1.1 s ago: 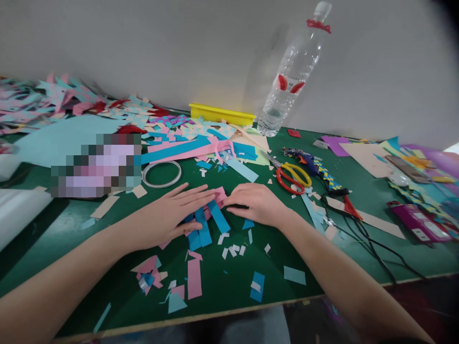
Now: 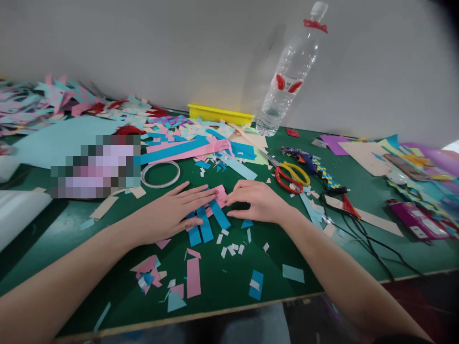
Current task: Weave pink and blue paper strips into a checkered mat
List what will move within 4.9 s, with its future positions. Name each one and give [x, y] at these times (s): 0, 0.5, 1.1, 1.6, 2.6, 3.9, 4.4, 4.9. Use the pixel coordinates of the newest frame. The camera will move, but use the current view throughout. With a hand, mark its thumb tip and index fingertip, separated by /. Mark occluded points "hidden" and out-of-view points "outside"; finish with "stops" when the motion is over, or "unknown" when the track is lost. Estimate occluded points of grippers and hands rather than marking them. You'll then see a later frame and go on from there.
left hand: [203, 223]/[218, 197] [204, 222]/[219, 196] [205, 229]/[221, 195] [194, 228]/[205, 183] [197, 221]/[200, 184] [197, 201]/[197, 187] [199, 197]/[199, 188] [203, 208]/[203, 191]
right hand: [229, 214]/[226, 210] [227, 208]/[224, 208] [226, 220]/[225, 208] [230, 216]/[230, 209] [233, 214]/[225, 194] [232, 212]/[224, 194] [231, 211]/[224, 194] [233, 202]/[226, 193]

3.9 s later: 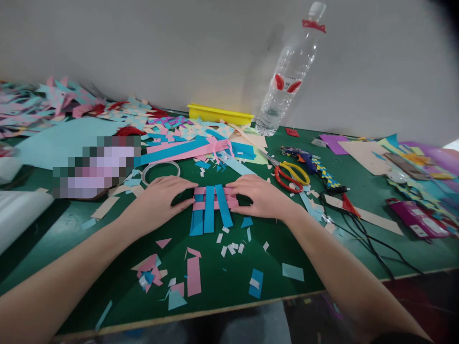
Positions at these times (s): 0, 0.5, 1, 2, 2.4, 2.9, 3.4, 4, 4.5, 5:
left hand: [197, 200]/[197, 187] [199, 197]/[199, 188] [203, 207]/[203, 191] [204, 211]/[205, 197] [204, 211]/[203, 196] [204, 211]/[201, 196] [203, 211]/[200, 197] [204, 212]/[201, 195] [204, 210]/[200, 189] [204, 210]/[200, 196]
right hand: [232, 211]/[224, 194] [231, 211]/[224, 194] [233, 201]/[226, 193] [231, 213]/[222, 193] [223, 202]/[220, 186] [206, 228]/[210, 200] [203, 223]/[213, 202] [203, 196]/[208, 195] [204, 185]/[206, 187] [208, 186]/[210, 175]

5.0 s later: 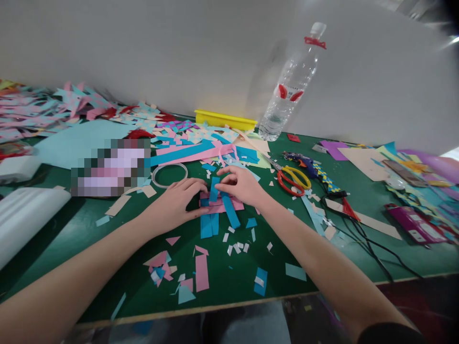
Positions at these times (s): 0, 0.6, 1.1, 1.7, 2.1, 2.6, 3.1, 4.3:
left hand: [212, 210]/[207, 197] [212, 211]/[206, 200] [212, 209]/[208, 201] [209, 209]/[212, 210] [209, 209]/[212, 210] [207, 209]/[218, 209] [207, 210]/[216, 210] [208, 212]/[215, 211]

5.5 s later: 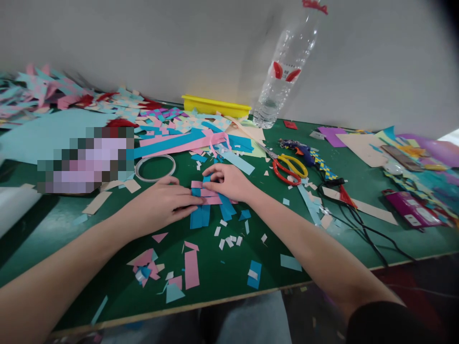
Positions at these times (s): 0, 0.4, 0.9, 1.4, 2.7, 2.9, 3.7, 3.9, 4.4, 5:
right hand: [204, 185]/[203, 177] [203, 185]/[204, 184] [202, 180]/[207, 188] [205, 173]/[208, 183] [208, 182]/[202, 186] [208, 183]/[204, 179] [211, 187]/[207, 187] [209, 185]/[204, 186] [210, 174]/[205, 171] [211, 179]/[205, 179]

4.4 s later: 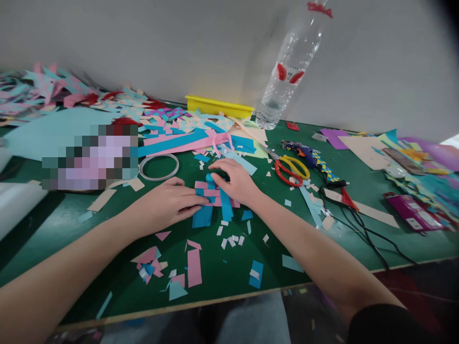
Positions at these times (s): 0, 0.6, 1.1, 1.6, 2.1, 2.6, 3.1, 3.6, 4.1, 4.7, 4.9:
left hand: [201, 206]/[209, 205] [199, 207]/[204, 208] [200, 214]/[203, 215] [201, 220]/[209, 215] [203, 208]/[208, 186] [203, 210]/[201, 188] [201, 204]/[202, 186] [203, 208]/[213, 194] [204, 213]/[215, 200] [203, 216]/[216, 201] [202, 203]/[211, 186]
right hand: [213, 174]/[209, 171] [214, 178]/[208, 179] [211, 183]/[210, 187] [212, 180]/[212, 185] [218, 170]/[214, 170] [207, 198]/[204, 188] [225, 191]/[219, 179] [221, 206]/[217, 182] [220, 204]/[217, 179] [222, 197]/[219, 178] [223, 195]/[222, 177]

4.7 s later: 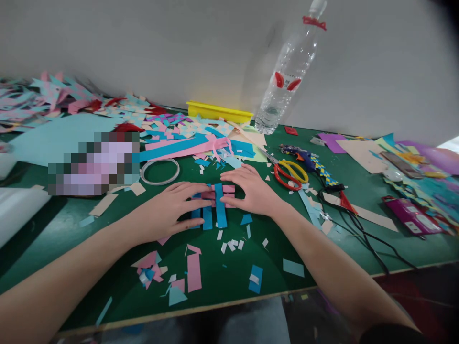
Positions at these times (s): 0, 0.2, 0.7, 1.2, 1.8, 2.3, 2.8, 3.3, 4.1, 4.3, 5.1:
left hand: [203, 220]/[215, 205] [202, 208]/[211, 190] [204, 221]/[216, 206] [202, 221]/[214, 207] [203, 208]/[208, 190] [202, 211]/[209, 201] [201, 215]/[212, 201] [203, 215]/[211, 192] [203, 217]/[212, 194] [203, 217]/[213, 194] [203, 221]/[217, 197]
right hand: [221, 201]/[219, 182] [223, 200]/[222, 182] [227, 209]/[228, 196] [229, 203]/[227, 194] [230, 200]/[230, 197] [226, 207]/[222, 187] [223, 217]/[219, 197] [224, 219]/[217, 195] [230, 205]/[228, 197] stops

